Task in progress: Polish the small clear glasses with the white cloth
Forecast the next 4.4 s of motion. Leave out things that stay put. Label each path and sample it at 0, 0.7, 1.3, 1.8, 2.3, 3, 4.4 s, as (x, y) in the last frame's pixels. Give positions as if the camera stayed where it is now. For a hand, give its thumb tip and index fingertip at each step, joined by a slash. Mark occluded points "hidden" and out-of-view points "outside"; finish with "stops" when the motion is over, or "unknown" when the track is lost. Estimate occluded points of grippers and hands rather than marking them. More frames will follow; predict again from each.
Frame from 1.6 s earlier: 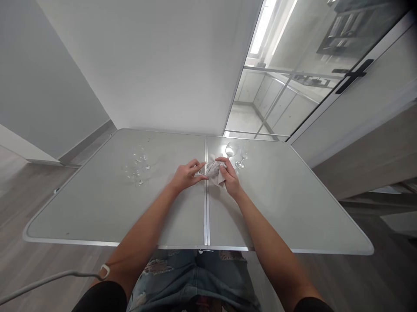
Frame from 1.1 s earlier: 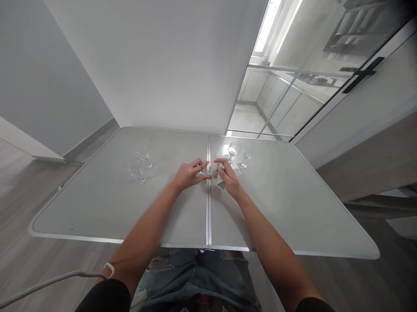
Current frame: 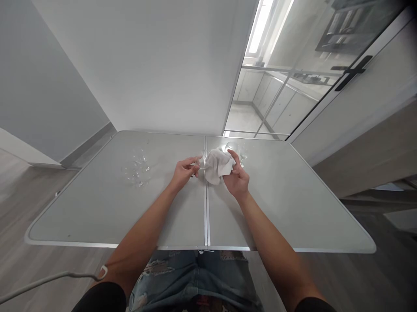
white cloth: (218, 166) (218, 164) (215, 172) (214, 164) (211, 171) (215, 171) (213, 167)
tall clear stemmed glass: (208, 164) (209, 163) (212, 176) (210, 162) (210, 173) (210, 165) (208, 166)
left hand: (200, 166)/(202, 158) (209, 168)/(209, 174) (211, 182)/(208, 183) (206, 166)/(204, 176) (209, 178)/(206, 181) (206, 166)/(203, 175) (211, 171)/(206, 177)
right hand: (233, 169)/(230, 151) (229, 165)/(223, 151) (226, 163)/(214, 169) (225, 165)/(220, 152) (214, 173)/(207, 163) (226, 163)/(219, 156) (218, 166)/(210, 164)

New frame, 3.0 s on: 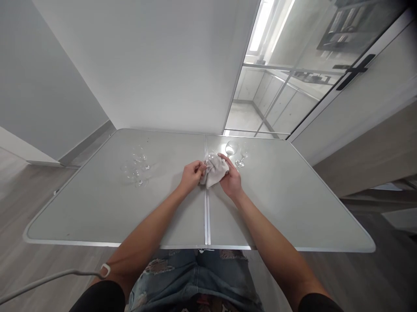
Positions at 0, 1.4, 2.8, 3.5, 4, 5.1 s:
white cloth: (216, 170) (213, 166) (210, 174) (212, 174) (208, 174) (216, 170)
tall clear stemmed glass: (210, 164) (208, 165) (201, 165) (204, 166) (200, 166) (207, 175)
left hand: (206, 165)/(203, 174) (211, 170)/(206, 176) (204, 166)/(203, 156) (208, 168)/(203, 157) (206, 167)/(202, 157) (211, 173)/(211, 170)
right hand: (227, 162)/(220, 155) (219, 165)/(211, 163) (206, 172)/(209, 178) (206, 173)/(209, 174) (206, 174)/(208, 175) (210, 170)/(212, 168)

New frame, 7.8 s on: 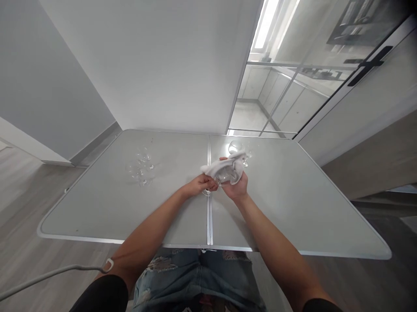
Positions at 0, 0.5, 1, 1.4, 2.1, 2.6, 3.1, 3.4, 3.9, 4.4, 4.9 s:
white cloth: (225, 166) (217, 168) (208, 174) (211, 185) (218, 188) (252, 177) (252, 184) stops
tall clear stemmed glass: (223, 176) (208, 166) (196, 157) (195, 153) (216, 167) (294, 155) (266, 158) (264, 157) (263, 157) stops
left hand: (217, 182)/(211, 191) (211, 168)/(210, 174) (199, 160)/(198, 161) (197, 159)/(196, 158) (218, 173)/(217, 165) (235, 216)/(248, 202) (233, 208)/(240, 203) (232, 206)/(238, 204) (233, 209)/(239, 206) (232, 207)/(234, 206) (192, 177)/(191, 185)
right hand: (236, 162)/(221, 164) (212, 168)/(208, 172) (208, 179)/(204, 166) (215, 167)/(220, 182) (216, 173)/(215, 176) (272, 152)/(267, 156) (260, 163)/(259, 163) (258, 162)/(257, 162) stops

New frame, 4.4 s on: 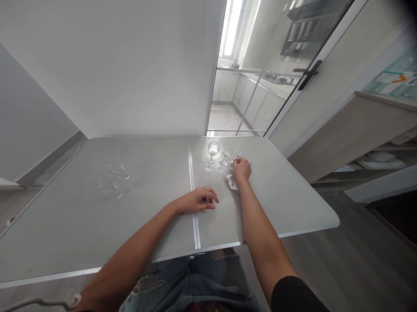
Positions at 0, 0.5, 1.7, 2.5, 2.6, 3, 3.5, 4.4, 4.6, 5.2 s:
white cloth: (233, 182) (233, 183) (203, 192) (204, 176) (203, 171) (194, 166) (197, 178) (201, 176) stops
small clear stemmed glass: (111, 190) (111, 190) (145, 161) (186, 169) (187, 170) (188, 172) (191, 177) stops
left hand: (216, 208)/(218, 206) (171, 185)/(172, 192) (151, 163)/(147, 161) (188, 177)/(179, 166) (189, 178)/(181, 167) (190, 179)/(185, 167) (192, 184)/(189, 171) stops
right hand: (235, 160)/(235, 161) (235, 162)/(236, 161) (204, 182)/(202, 171) (204, 167)/(210, 160) (206, 163)/(211, 163) (195, 179)/(198, 175) (200, 185)/(200, 177) (205, 179)/(208, 174) (204, 183)/(206, 176) (206, 182)/(207, 174)

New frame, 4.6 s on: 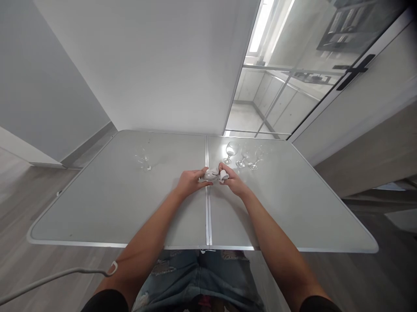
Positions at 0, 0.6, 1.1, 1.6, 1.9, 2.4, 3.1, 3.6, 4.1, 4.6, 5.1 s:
white cloth: (218, 175) (217, 174) (224, 170) (226, 169) (213, 162) (212, 162) (216, 160) (210, 163) (218, 169) (218, 164) (207, 173)
small clear stemmed glass: (210, 175) (210, 175) (213, 174) (214, 176) (213, 173) (208, 169) (212, 166) (207, 169) (216, 176) (210, 165) (204, 168)
left hand: (211, 184)/(209, 170) (211, 182)/(208, 169) (214, 183)/(212, 169) (213, 186)/(211, 170) (216, 182)/(209, 167) (208, 178)/(206, 168) (211, 172)/(204, 169) (205, 175)/(204, 172) (210, 182)/(208, 179) (206, 168)/(203, 172) (198, 174)/(202, 175)
right hand: (220, 181)/(224, 175) (222, 181)/(224, 173) (229, 176)/(233, 168) (224, 171)/(221, 166) (229, 163)/(218, 161) (207, 178)/(202, 168) (228, 159)/(219, 162) (206, 179)/(201, 166) (225, 160)/(222, 166) (229, 160)/(224, 159) (208, 170)/(203, 172)

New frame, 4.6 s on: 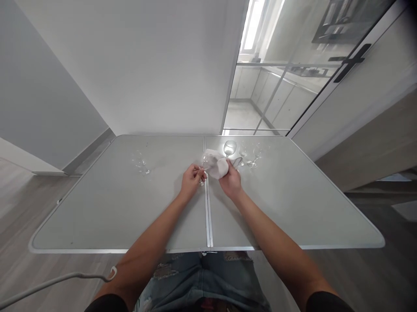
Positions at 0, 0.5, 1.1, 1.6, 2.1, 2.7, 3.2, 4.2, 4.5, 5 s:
white cloth: (216, 165) (205, 174) (204, 184) (205, 183) (204, 183) (211, 171) (219, 163) (208, 179) (207, 180) (211, 178)
small clear stemmed glass: (208, 166) (203, 170) (199, 168) (199, 167) (197, 167) (193, 166) (194, 165) (194, 168) (194, 167) (195, 173)
left hand: (204, 169)/(201, 173) (197, 176)/(201, 176) (198, 167)/(200, 161) (195, 166)/(198, 160) (194, 166)/(196, 160) (195, 167)/(185, 159) (200, 168)/(187, 161) (198, 168)/(191, 160) (199, 168)/(190, 159) (206, 174)/(196, 162)
right hand: (227, 160)/(222, 159) (206, 171)/(202, 174) (203, 179)/(203, 178) (203, 176)/(201, 178) (204, 174)/(203, 175) (216, 165)/(215, 163) (217, 165)/(215, 159) (204, 175)/(202, 175) (210, 166)/(207, 169) (215, 173)/(212, 164)

